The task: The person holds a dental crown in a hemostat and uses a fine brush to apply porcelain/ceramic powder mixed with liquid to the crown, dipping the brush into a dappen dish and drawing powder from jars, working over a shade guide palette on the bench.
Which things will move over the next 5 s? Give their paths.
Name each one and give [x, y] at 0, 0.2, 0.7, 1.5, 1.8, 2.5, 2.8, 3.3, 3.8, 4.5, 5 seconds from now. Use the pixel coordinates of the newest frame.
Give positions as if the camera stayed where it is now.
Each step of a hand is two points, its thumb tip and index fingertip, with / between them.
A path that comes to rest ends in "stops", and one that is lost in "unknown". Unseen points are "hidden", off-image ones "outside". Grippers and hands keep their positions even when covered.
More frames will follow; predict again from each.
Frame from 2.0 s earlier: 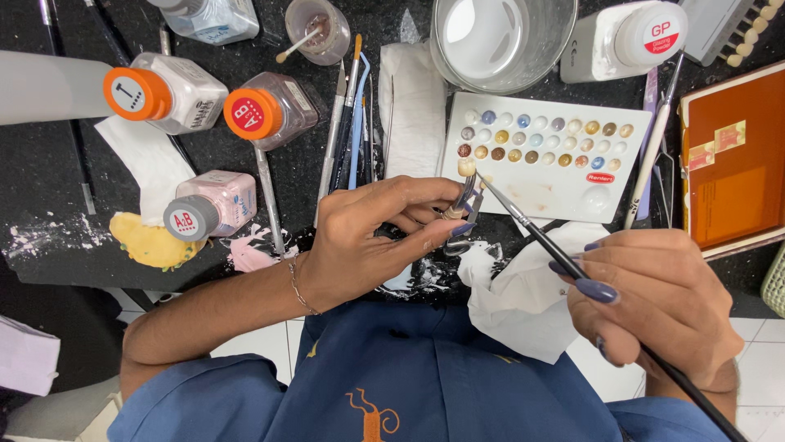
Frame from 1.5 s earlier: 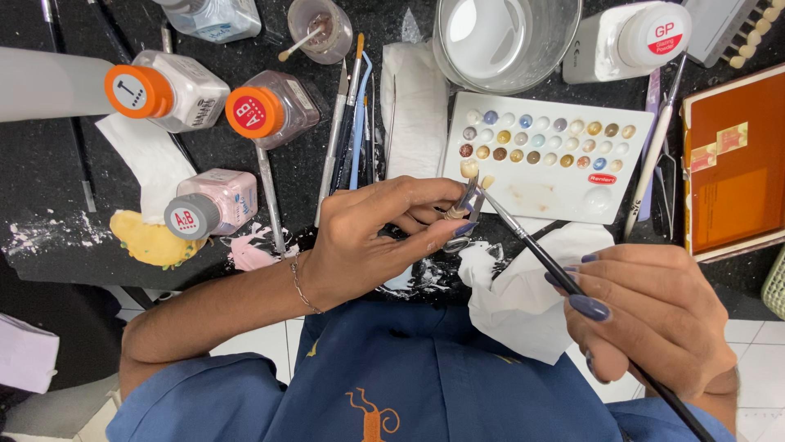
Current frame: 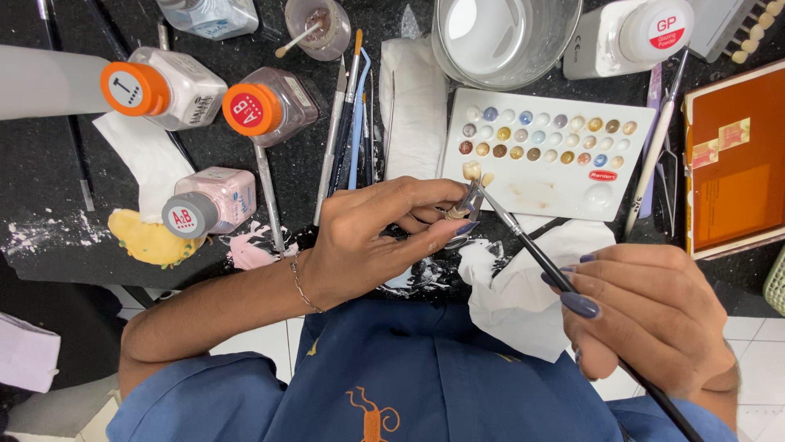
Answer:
steel hemostat clamping a dental crown: [459, 212] [458, 212] [459, 209] [448, 213] [434, 190] [431, 182] [432, 176] [432, 174] [449, 201] [467, 237] [471, 245]
fine black-handled brush: [594, 316] [594, 319] [597, 315] [625, 311] [528, 237] [490, 226] [484, 224] [456, 216] [485, 262] [529, 333] [534, 351]
tooth shade tab on a metal stem: [477, 204] [477, 204] [477, 204] [477, 204] [477, 204] [475, 190] [474, 187] [473, 185] [500, 219] [510, 238] [514, 250]
left hand: [457, 226]/[457, 188] [458, 225]/[458, 187] [456, 224]/[459, 186] [446, 222]/[456, 194] [434, 202]/[437, 166] [431, 193]/[433, 159] [432, 188]/[435, 151] [431, 191]/[434, 148] [451, 212]/[458, 179] [462, 248]/[477, 215] [463, 258]/[481, 226]
right hand: [556, 313]/[577, 294] [563, 311]/[581, 297] [558, 330]/[579, 303] [620, 215]/[685, 228] [476, 244]/[521, 239] [475, 233]/[501, 247] [473, 228]/[490, 238] [462, 229]/[481, 238] [505, 266]/[517, 290] [525, 293]/[534, 312] [524, 309]/[536, 319]

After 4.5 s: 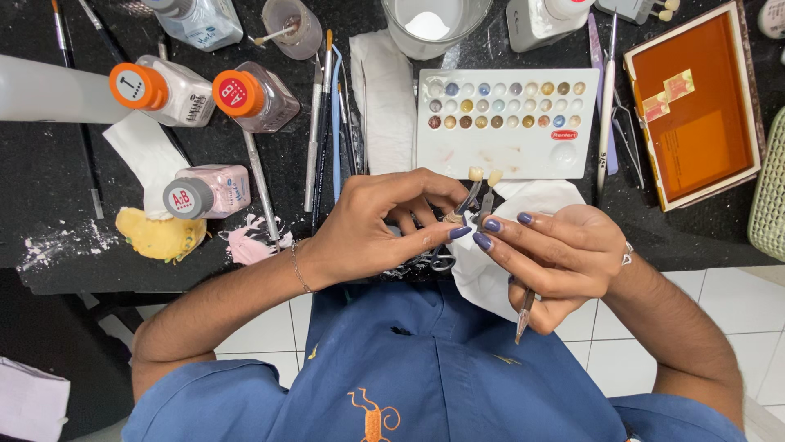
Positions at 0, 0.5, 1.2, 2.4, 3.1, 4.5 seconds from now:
steel hemostat clamping a dental crown: [454, 219] [459, 226] [540, 301] [475, 258] stops
fine black-handled brush: [526, 307] [534, 324] [698, 312] [577, 242] [588, 248] [571, 259]
tooth shade tab on a metal stem: [487, 201] [493, 213] [649, 211] [530, 228] [504, 234] [496, 240]
left hand: [451, 230]/[461, 197] [453, 239]/[466, 206] [540, 309]/[556, 279] [474, 267]/[478, 237] stops
right hand: [517, 268]/[529, 286] [518, 283]/[532, 294] [647, 233]/[694, 261] [511, 256]/[557, 269] [516, 250]/[574, 260] [511, 256]/[559, 265]

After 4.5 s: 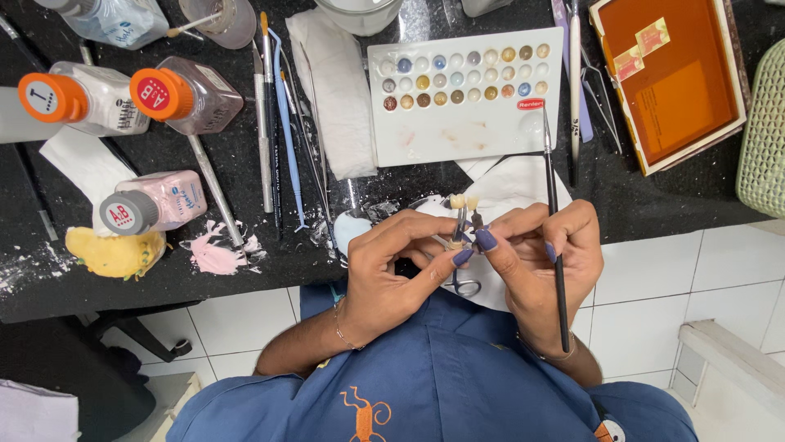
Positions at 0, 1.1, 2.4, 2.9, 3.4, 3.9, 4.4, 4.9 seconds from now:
steel hemostat clamping a dental crown: [459, 243] [428, 224] [470, 245] stops
fine black-handled brush: [556, 233] [535, 189] [617, 291] [632, 317] [602, 318] [602, 321] [595, 324] [592, 327]
tooth shade tab on a metal stem: [476, 221] [452, 177] [446, 154] stops
left hand: [457, 254]/[456, 225] [428, 230]/[423, 202] [468, 252]/[469, 221] [479, 252]/[476, 221] stops
right hand: [494, 235]/[543, 240] [469, 192]/[509, 210] [620, 306]/[603, 273] [607, 316]/[595, 269] [566, 321]/[562, 275] [576, 334]/[572, 285] [565, 344]/[550, 293] [564, 339]/[553, 292]

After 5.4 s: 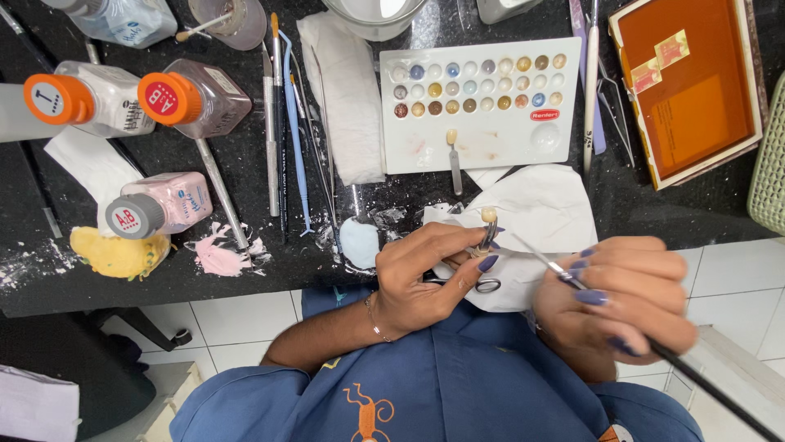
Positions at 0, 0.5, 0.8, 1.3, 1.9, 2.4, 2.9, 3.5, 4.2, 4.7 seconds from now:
steel hemostat clamping a dental crown: [481, 250] [480, 255] [498, 275] [488, 275] [484, 271] [482, 271] [481, 266] [482, 266] [486, 270] [466, 246]
fine black-handled brush: [644, 338] [667, 186] [631, 185] [608, 172] [621, 171] [641, 185] [584, 323] [585, 326] [573, 331] [569, 314]
left hand: [483, 260]/[479, 229] [476, 263]/[494, 232] [493, 283]/[508, 260] [485, 280]/[498, 261] [481, 275]/[499, 251] [477, 272]/[495, 249] [471, 269]/[485, 246] [473, 272]/[488, 248] [474, 266]/[481, 241] [459, 249]/[470, 218]
right hand: [653, 359]/[635, 308] [644, 170]/[650, 146] [599, 167]/[596, 147] [569, 152]/[572, 134] [584, 149]/[580, 130] [602, 164]/[598, 142] [610, 350]/[606, 336] [607, 348]/[597, 325] [602, 342]/[585, 331] [582, 327]/[585, 314]

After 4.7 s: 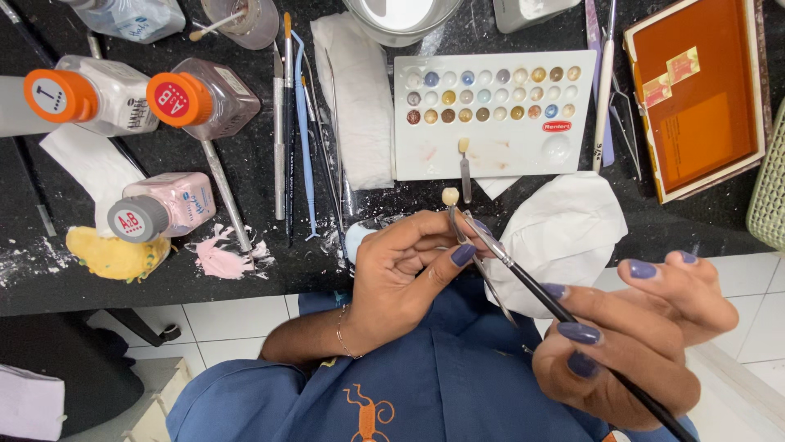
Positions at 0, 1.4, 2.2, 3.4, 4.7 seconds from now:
steel hemostat clamping a dental crown: [470, 252] [461, 212] [458, 193] [455, 188] [451, 189]
fine black-handled brush: [574, 325] [553, 312] [571, 280] [588, 272] [594, 263]
left hand: [463, 255]/[474, 224] [454, 211]/[463, 176] [449, 198]/[456, 155] [449, 197]/[467, 149] [440, 189]/[465, 146]
right hand: [587, 338]/[590, 325] [533, 291]/[578, 281] [508, 260]/[534, 252] [550, 231]/[555, 245] [546, 210]/[541, 216]

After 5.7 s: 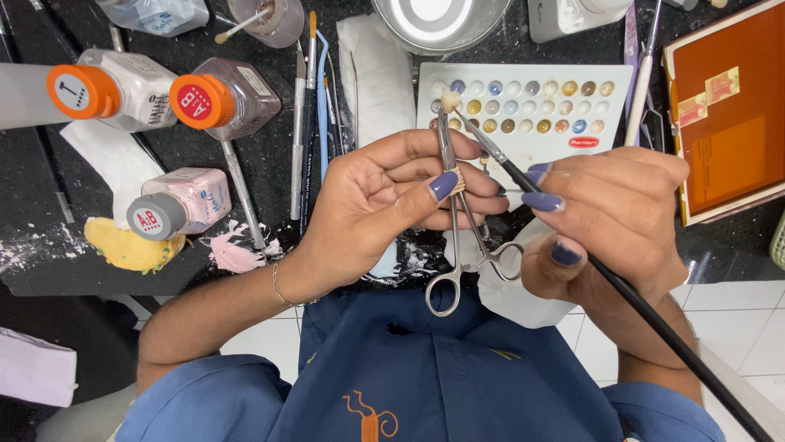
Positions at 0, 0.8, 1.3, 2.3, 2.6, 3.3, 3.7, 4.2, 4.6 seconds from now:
fine black-handled brush: [613, 280] [722, 102] [716, 97] [634, 246] [627, 255] [619, 256] [623, 261] stops
left hand: [439, 179]/[473, 148] [442, 175]/[475, 152] [446, 178]/[479, 161] [449, 175]/[489, 157] [450, 182]/[488, 161] stops
right hand: [532, 216]/[538, 213] [680, 100]/[641, 99] [657, 91]/[623, 91] [607, 236]/[601, 195] [563, 231]/[566, 200] [548, 234]/[557, 204] [548, 229]/[559, 205] [538, 233]/[553, 211] [540, 237]/[556, 213]

